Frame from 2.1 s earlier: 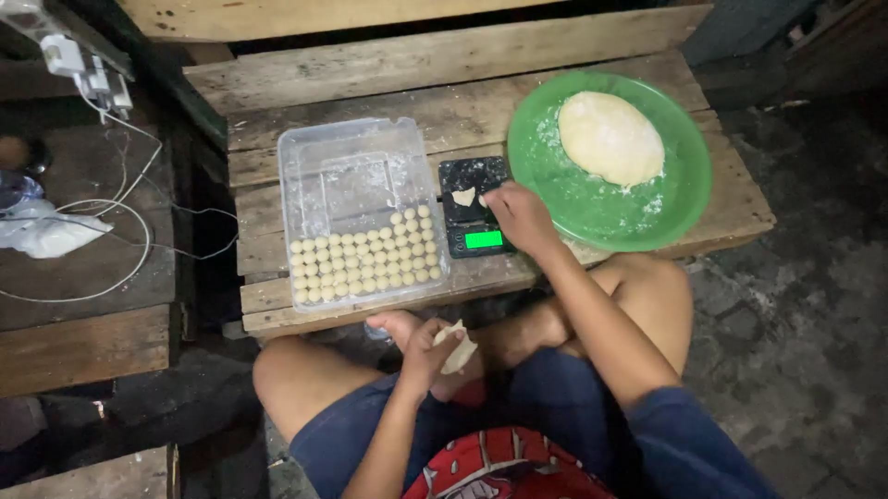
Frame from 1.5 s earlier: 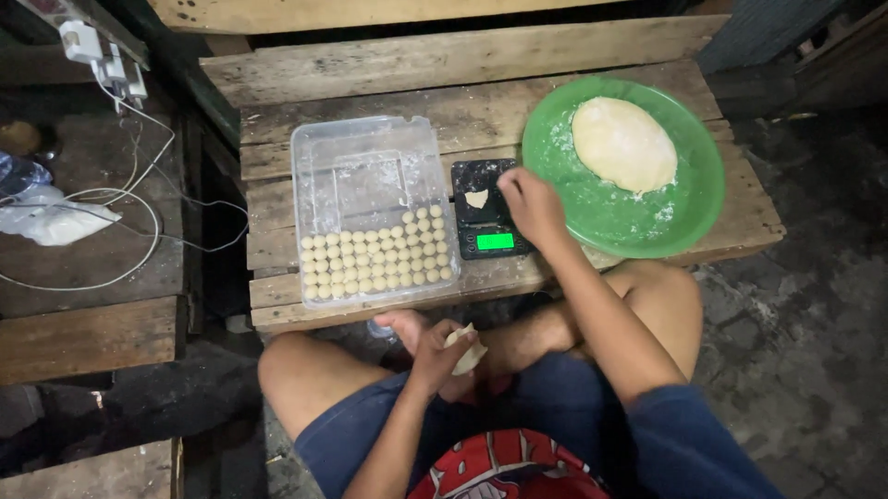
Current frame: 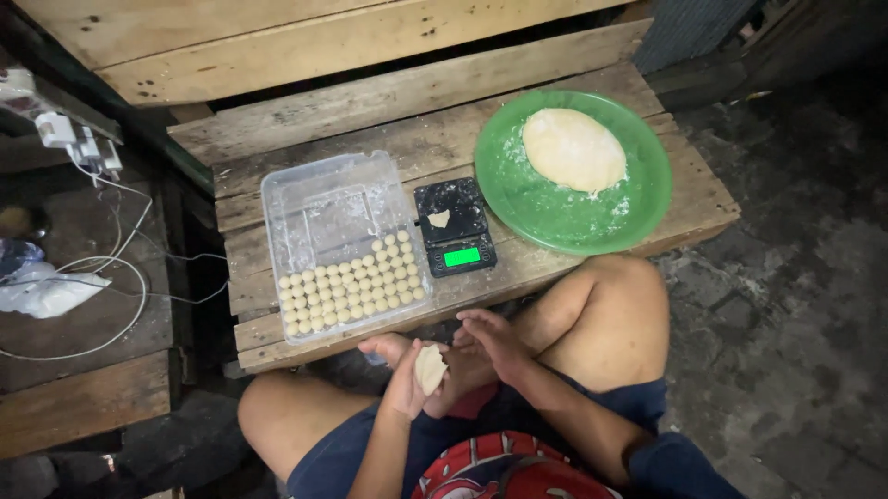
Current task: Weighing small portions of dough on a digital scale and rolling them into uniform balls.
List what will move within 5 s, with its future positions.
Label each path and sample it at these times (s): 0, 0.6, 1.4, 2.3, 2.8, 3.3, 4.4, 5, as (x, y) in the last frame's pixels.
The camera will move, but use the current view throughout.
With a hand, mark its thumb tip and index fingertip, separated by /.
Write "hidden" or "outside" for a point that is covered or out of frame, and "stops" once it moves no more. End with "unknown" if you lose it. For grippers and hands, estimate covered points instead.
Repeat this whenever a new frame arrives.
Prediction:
hand-sized lump of dough: (430, 369) (441, 366) (449, 370) (449, 364) stops
small dough portion: (438, 219) (438, 219) (438, 219) (438, 219) (438, 219) (437, 220) (532, 199) (549, 212)
left hand: (414, 341)/(441, 349) (440, 341)/(442, 343) (459, 353)/(458, 354) (464, 352)/(457, 346) (468, 350)/(461, 349) (462, 351)/(455, 350) stops
right hand: (468, 324)/(460, 317) (459, 328)/(453, 324) (457, 349)/(455, 345) (458, 355)/(460, 349) (466, 338)/(467, 340) (444, 212)/(458, 229) (516, 198)/(523, 200) (553, 199)/(550, 186)

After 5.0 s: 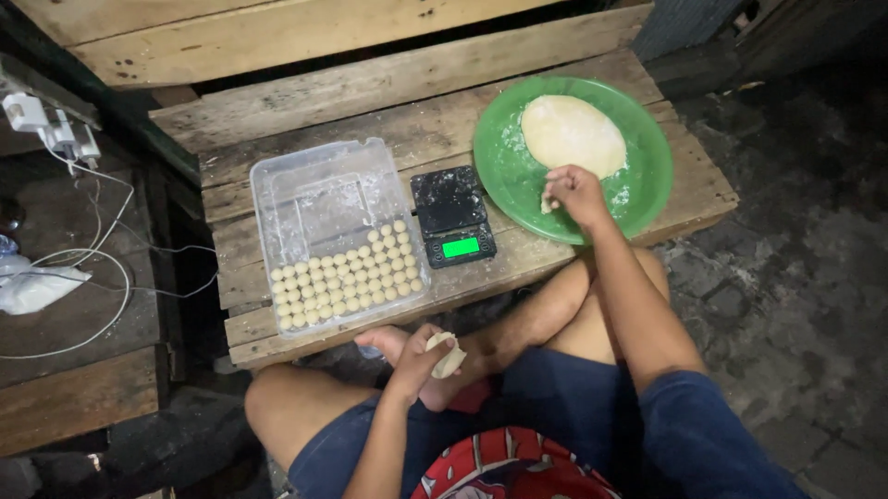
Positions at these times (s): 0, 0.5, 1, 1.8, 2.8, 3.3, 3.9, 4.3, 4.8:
hand-sized lump of dough: (445, 355) (448, 355) (444, 355) (451, 345) (449, 353) (400, 345) (429, 354) (434, 344) (434, 343)
small dough portion: (548, 202) (530, 217) stops
small dough portion: hidden hidden hidden hidden hidden (507, 281) (439, 207) stops
left hand: (460, 339)/(453, 341) (460, 340)/(454, 340) (452, 344)/(451, 339) (461, 333)/(443, 331) (460, 358)/(453, 355) (407, 345)/(399, 331) (440, 355)/(433, 342) (443, 346)/(437, 337) (448, 350)/(440, 337)
right hand: (552, 189)/(549, 176) (547, 199)/(537, 195) (509, 284)/(493, 289) (451, 358)/(462, 356) (466, 347)/(467, 339) (518, 272)/(512, 270) (449, 205)/(443, 188) (454, 348)/(454, 342) (457, 343)/(458, 339)

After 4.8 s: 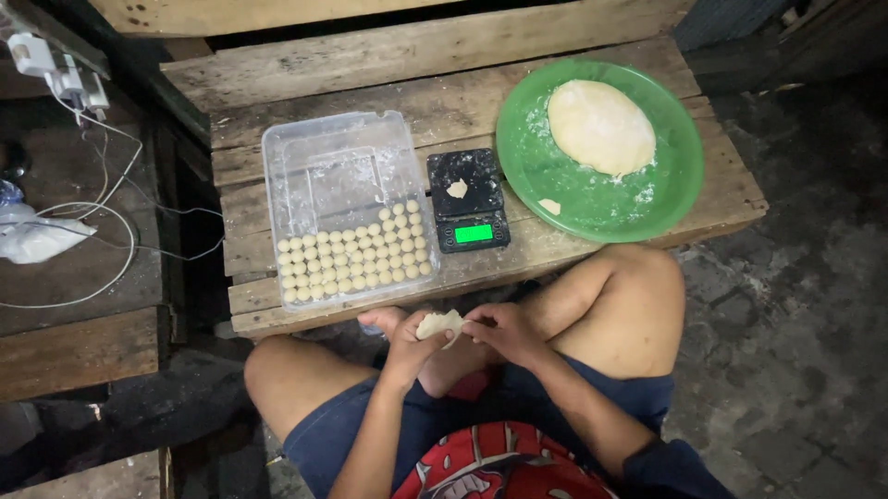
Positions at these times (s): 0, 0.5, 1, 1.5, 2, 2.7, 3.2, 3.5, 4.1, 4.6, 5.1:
hand-sized lump of dough: (440, 327) (435, 318) (428, 316) (428, 317) (440, 322) (440, 321) (438, 318) (427, 314) (430, 315) (429, 314) (435, 322)
left hand: (454, 335)/(446, 321) (457, 325)/(444, 315) (445, 319)/(429, 309) (447, 319)/(432, 308) (456, 324)/(447, 319) (464, 331)/(450, 317) (458, 325)/(442, 314) (446, 321)/(430, 308) (453, 322)/(437, 310) (454, 320)/(438, 309) (441, 312)/(437, 310)
right hand: (463, 329)/(464, 325) (479, 307)/(476, 310) (477, 182)/(472, 183) (463, 184)/(466, 191) (465, 328)/(458, 317) (463, 330)/(464, 324) (479, 308)/(479, 309) (523, 238)/(518, 237) (466, 185)/(472, 182) (472, 174)/(487, 177) (495, 278)/(490, 279)

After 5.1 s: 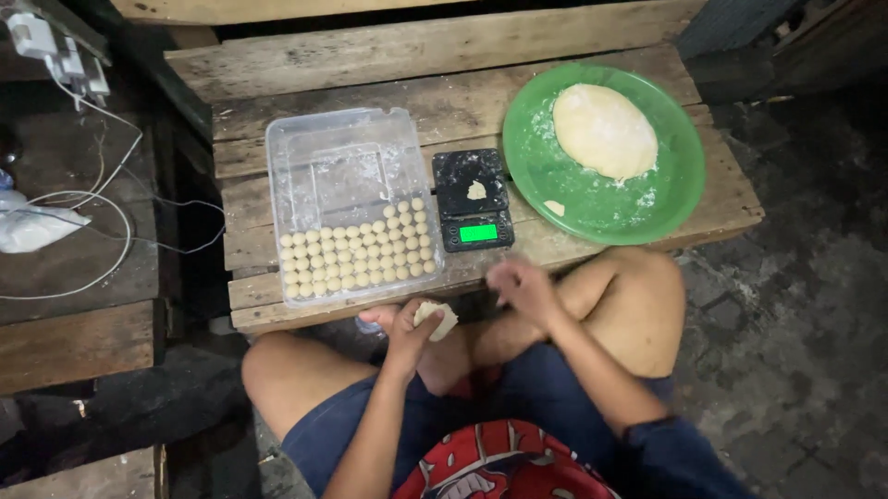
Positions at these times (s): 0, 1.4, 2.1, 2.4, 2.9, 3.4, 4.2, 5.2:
hand-sized lump of dough: (436, 320) (439, 327) (447, 330) (438, 327) (444, 346) (443, 346) (435, 340) (428, 334)
left hand: (442, 310)/(437, 309) (455, 324)/(450, 319) (466, 337)/(462, 332) (458, 332)/(451, 326) (457, 323)/(457, 331) (457, 321)/(453, 334) (441, 309)/(438, 325) (420, 301)/(425, 303)
right hand: (497, 278)/(491, 279) (456, 333)/(457, 321) (477, 315)/(478, 316) (509, 255)/(508, 256) (456, 324)/(460, 323) (482, 293)/(479, 291) (469, 175)/(484, 177) (461, 301)/(456, 299)

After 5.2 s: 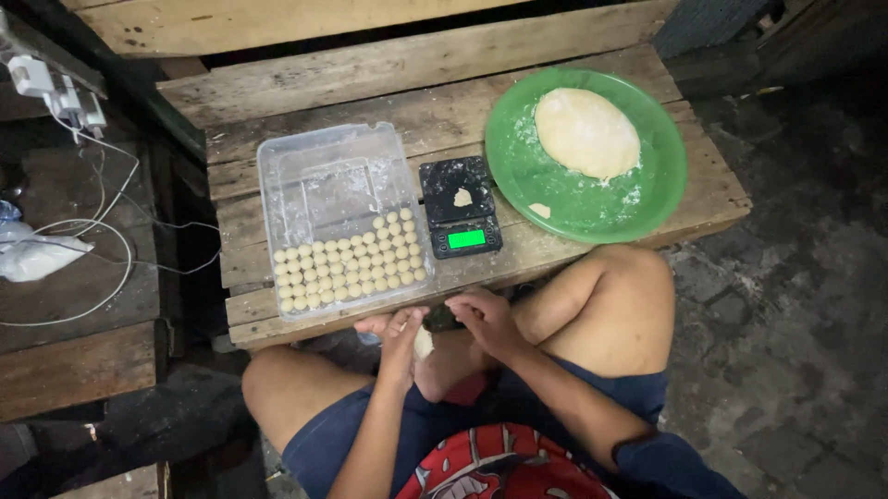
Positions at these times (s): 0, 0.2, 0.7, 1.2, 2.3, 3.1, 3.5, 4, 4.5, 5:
hand-sized lump of dough: (423, 341) (427, 333) (428, 334) (447, 331) (450, 336) (458, 340) (441, 331) (440, 340) (448, 339) (450, 342)
small dough portion: (462, 198) (462, 198) (462, 198) (462, 198) (462, 198) (462, 198) (462, 198) (462, 198) (447, 197) (576, 212)
left hand: (414, 308)/(420, 311) (416, 306)/(421, 308) (434, 320)/(427, 312) (441, 322)/(443, 340) (417, 321)/(426, 312) (454, 332)/(460, 328) (443, 324)/(439, 312) (439, 317)/(443, 324) (438, 323)/(448, 331) (435, 320)/(452, 329)
right hand: (452, 306)/(448, 304) (440, 321)/(432, 314) (441, 340)/(444, 316) (431, 352)/(418, 327) (447, 341)/(439, 328) (461, 326)/(444, 327) (437, 329)/(433, 311) (459, 219)/(466, 225) (448, 204)/(451, 188) (574, 219)/(573, 222)

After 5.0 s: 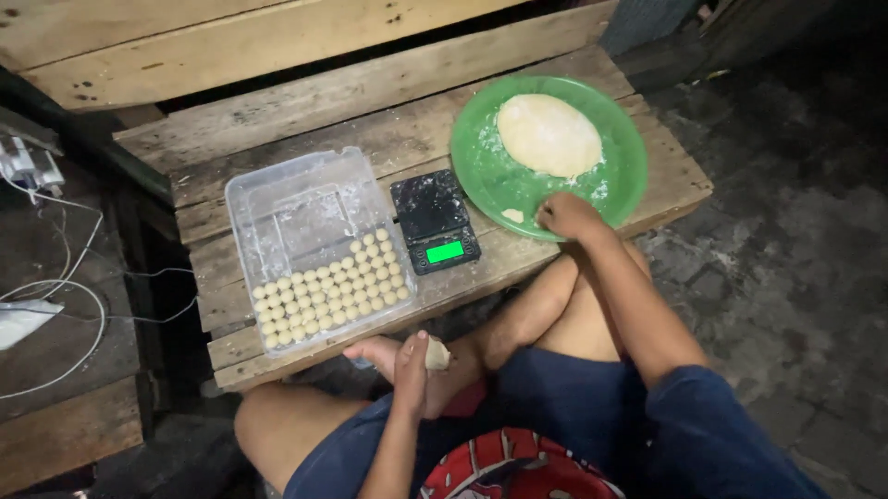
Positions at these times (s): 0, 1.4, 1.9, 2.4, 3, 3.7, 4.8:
hand-sized lump of dough: (436, 355) (441, 350) (457, 370) (453, 361) (451, 367) (444, 365) (437, 359)
left hand: (418, 334)/(436, 341) (446, 351)/(431, 321) (471, 377)/(465, 358) (464, 364)/(461, 364) (440, 345)/(451, 359) (454, 349)/(448, 360) (443, 342)/(440, 351)
right hand: (544, 219)/(544, 222) (509, 375)/(501, 357) (449, 361)/(454, 358) (456, 336)/(459, 335) (449, 343)/(450, 344) (451, 347)/(449, 345) (446, 201)/(434, 189)

